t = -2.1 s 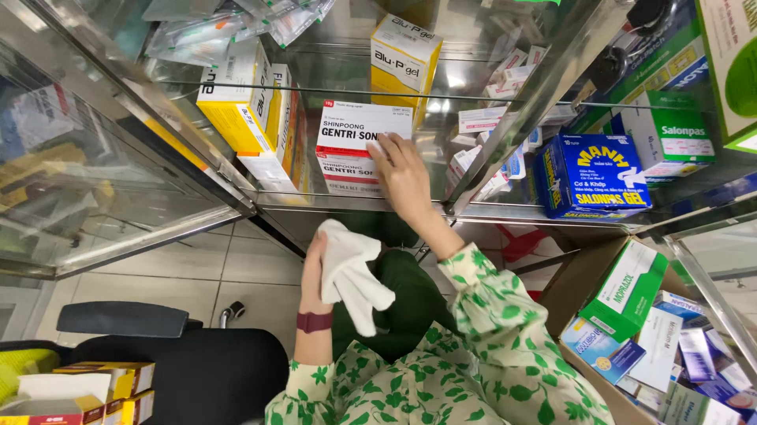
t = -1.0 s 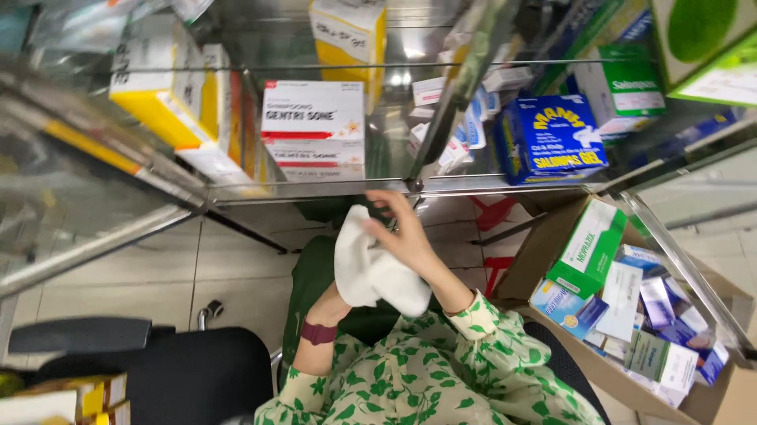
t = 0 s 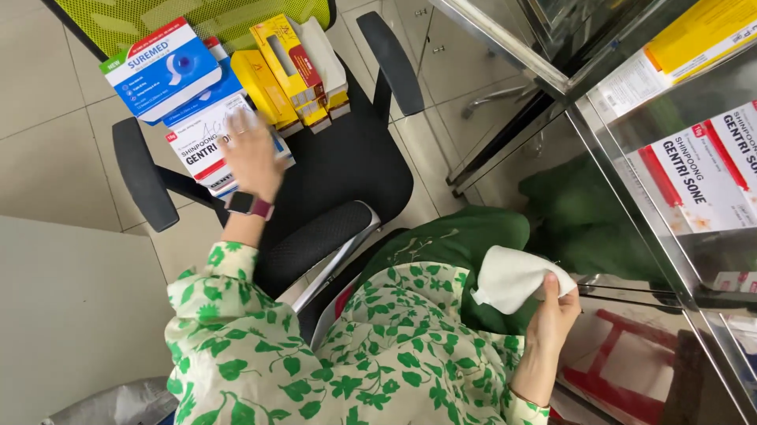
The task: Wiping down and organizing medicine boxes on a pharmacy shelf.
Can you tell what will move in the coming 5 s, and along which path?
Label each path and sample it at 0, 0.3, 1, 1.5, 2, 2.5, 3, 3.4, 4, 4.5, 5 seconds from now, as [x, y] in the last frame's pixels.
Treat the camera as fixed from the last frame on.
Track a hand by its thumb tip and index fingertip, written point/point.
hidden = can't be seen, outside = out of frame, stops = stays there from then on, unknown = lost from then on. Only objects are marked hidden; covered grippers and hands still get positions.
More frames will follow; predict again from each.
white cleaning cloth: [517, 279] [517, 283] [513, 276] [521, 293] [537, 320] [648, 266] [670, 240] [694, 255] [666, 274] [661, 281] [571, 294]
white and red Gentri-Sone carton with handwriting on lid: [215, 144] [223, 147] [349, 142] [657, 220] outside outside outside outside outside outside [700, 198]
left hand: [285, 165]/[261, 115] [231, 175]/[225, 135] [299, 141]/[306, 119] [584, 196]/[634, 187] [725, 181]/outside outside outside outside outside outside [615, 153]/[583, 169]
right hand: [552, 275]/[553, 271] [553, 280]/[554, 276] [545, 276]/[545, 270] [563, 299]/[556, 290] [578, 311]/[568, 305] [676, 258]/[716, 265] [714, 207]/outside [734, 219]/outside [755, 223]/outside outside/[753, 263] [622, 254]/[616, 276]

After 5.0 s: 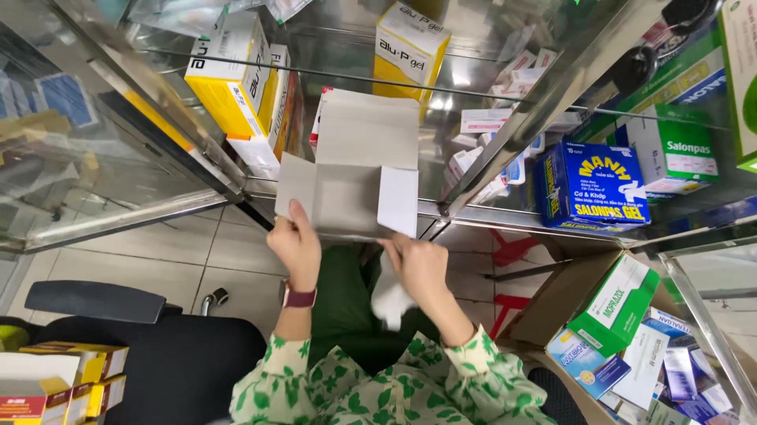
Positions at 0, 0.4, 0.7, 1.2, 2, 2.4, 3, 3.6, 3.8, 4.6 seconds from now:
white cleaning cloth: [390, 296] [397, 241] [409, 266] [434, 240] [397, 265] [397, 267] [400, 286] [407, 252] [431, 275] [450, 278]
white and red Gentri-Sone carton with handwriting on lid: [350, 189] [359, 158] [370, 159] [377, 153] stops
small white and pink medicine box: hidden hidden [480, 174] [480, 174] [491, 190] [433, 261] [396, 266] [420, 278] [441, 296] [378, 143]
left hand: [297, 202]/[302, 222] [301, 163]/[303, 187] [302, 162]/[284, 158] [307, 183]/[290, 161] [396, 277]/[395, 259] [377, 283]/[402, 267] [402, 289]/[381, 250] [413, 270]/[397, 243] [437, 281]/[430, 255] [393, 163]/[359, 129]
right hand: [379, 241]/[396, 251] [387, 198]/[405, 178] [396, 208]/[432, 175] [419, 236]/[442, 202] [474, 201]/[493, 191] [426, 285]/[444, 266] [417, 303]/[418, 274] [429, 296]/[440, 277] [437, 301]/[431, 268] [474, 283]/[462, 263]

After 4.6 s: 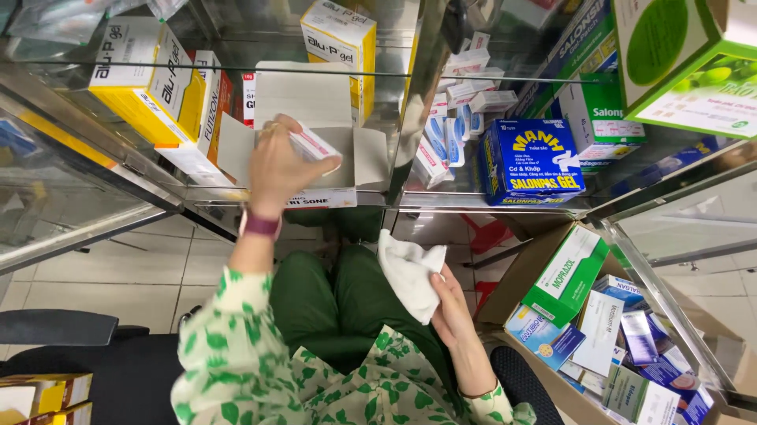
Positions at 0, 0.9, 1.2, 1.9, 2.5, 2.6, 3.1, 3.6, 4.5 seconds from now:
white cleaning cloth: [410, 272] [439, 278] [444, 271] [462, 254] [450, 266] [452, 261] [434, 272] [440, 274] [429, 278]
small white and pink medicine box: [310, 144] [346, 159] stops
small white and pink medicine box: [431, 163] [431, 163] [427, 155] [431, 243] [429, 273] [427, 276] [421, 302] [420, 296] [324, 161]
left hand: [337, 163]/[298, 132] [443, 223]/[444, 208] [455, 192]/[453, 158] [417, 254]/[412, 216] [424, 281]/[435, 242] [434, 319]/[433, 236] [424, 317]/[440, 256] [421, 317]/[429, 257] [317, 181]/[314, 161]
right hand: [433, 273]/[423, 255] [455, 269]/[434, 255] [455, 281]/[439, 261] [470, 264]/[458, 258] [484, 263]/[437, 248] [478, 261]/[435, 250] [435, 271]/[433, 252] [440, 269]/[433, 254] [455, 263]/[441, 257]

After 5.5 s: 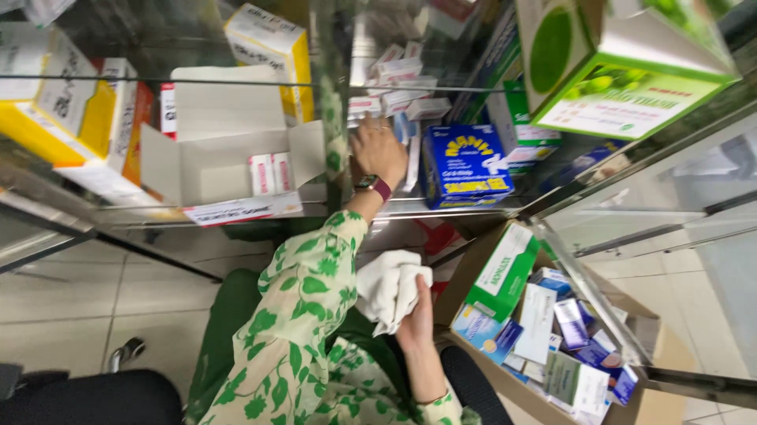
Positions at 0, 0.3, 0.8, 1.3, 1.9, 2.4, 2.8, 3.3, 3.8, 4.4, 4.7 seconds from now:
white cleaning cloth: [388, 288] [390, 292] [395, 287] [422, 267] [383, 291] [384, 300] [382, 328] [375, 317] [376, 315] [378, 309] [383, 309]
small white and pink medicine box: [364, 106] [338, 105] [346, 88] [403, 259] [348, 301] [359, 335] [355, 319] [225, 192] [230, 185] stops
left hand: [398, 141]/[382, 115] [362, 104]/[351, 83] [354, 115]/[323, 105] [398, 276]/[381, 255] [361, 326]/[329, 267] [360, 358]/[356, 312] [351, 346]/[348, 326] [225, 191]/[204, 191] [241, 206]/[224, 198] [430, 147]/[421, 120] [425, 102]/[402, 45]
right hand: [421, 277]/[397, 268] [417, 282]/[394, 275] [422, 284]/[398, 270] [425, 285]/[411, 258] [403, 298]/[384, 275] [374, 294]/[378, 285] [407, 279]/[390, 285] [403, 282]/[386, 282] [402, 280]/[387, 281] [408, 277]/[390, 278] [410, 280]/[392, 281]

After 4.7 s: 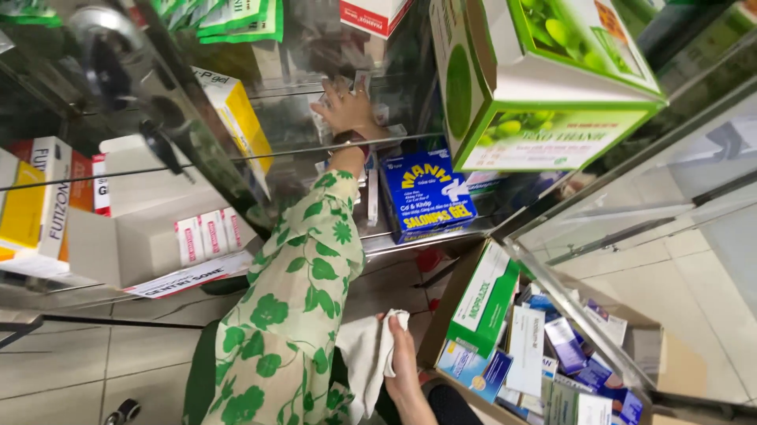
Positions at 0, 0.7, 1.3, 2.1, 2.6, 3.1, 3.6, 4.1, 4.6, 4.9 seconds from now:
white cleaning cloth: [369, 352] [366, 348] [374, 356] [418, 311] [352, 351] [349, 348] [328, 356] [323, 361] [329, 359] [356, 347]
small white and pink medicine box: hidden hidden [340, 207] [377, 304] [344, 347] [310, 351] [264, 358] [117, 273] [170, 260] [165, 263]
small white and pink medicine box: hidden hidden [352, 214] [344, 240] stops
small white and pink medicine box: hidden hidden [322, 196] [303, 236] stops
left hand: [388, 132]/[358, 77] [382, 134]/[360, 86] [372, 225]/[328, 177] [379, 311]/[364, 272] [353, 395]/[343, 346] [297, 364]/[291, 337] [296, 359]/[250, 317] [167, 292]/[120, 246] [174, 261]/[175, 244] [173, 264]/[168, 243]
right hand: [395, 318]/[377, 320] [391, 312]/[377, 313] [393, 318]/[378, 318] [457, 332]/[434, 283] [348, 364]/[360, 301] [367, 319]/[360, 309] [331, 356]/[332, 326] [335, 351]/[334, 336] [341, 349]/[338, 334] [375, 337]/[363, 311]

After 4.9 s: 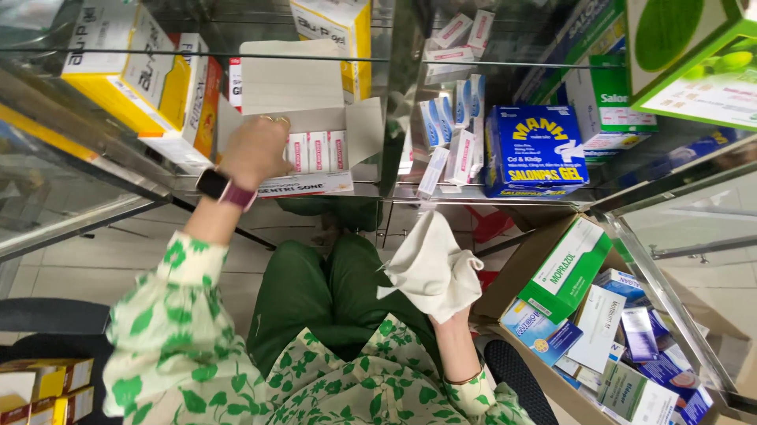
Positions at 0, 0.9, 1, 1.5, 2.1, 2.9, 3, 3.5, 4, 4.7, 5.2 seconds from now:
white cleaning cloth: [433, 268] [445, 266] [429, 251] [423, 260] [402, 278] [413, 275] [415, 275] [429, 273] [439, 275] [431, 270] [434, 259]
small white and pink medicine box: [433, 171] [443, 227] [445, 238] [409, 264] [353, 213] [336, 143] [336, 141] [337, 148] stops
small white and pink medicine box: [460, 156] [460, 156] [460, 156] [460, 156] [460, 156] [460, 156] [460, 156] [460, 156] [457, 158] [415, 265] [406, 263]
left hand: [284, 158]/[282, 139] [422, 244]/[418, 224] [422, 275]/[424, 246] [417, 298]/[407, 252] [362, 243]/[341, 190] [338, 164]/[333, 126] [341, 159]/[329, 122] [400, 180]/[394, 178] [460, 179]/[448, 165] [422, 246]/[417, 234] [421, 291]/[409, 229]
right hand: [455, 261]/[445, 238] [457, 260]/[442, 243] [426, 262]/[445, 221] [438, 246]/[427, 229] [412, 272]/[403, 269] [426, 268]/[418, 263] [431, 265]/[421, 261] [464, 260]/[438, 248] [478, 271]/[455, 258] [423, 274]/[421, 253] [459, 255]/[422, 232]

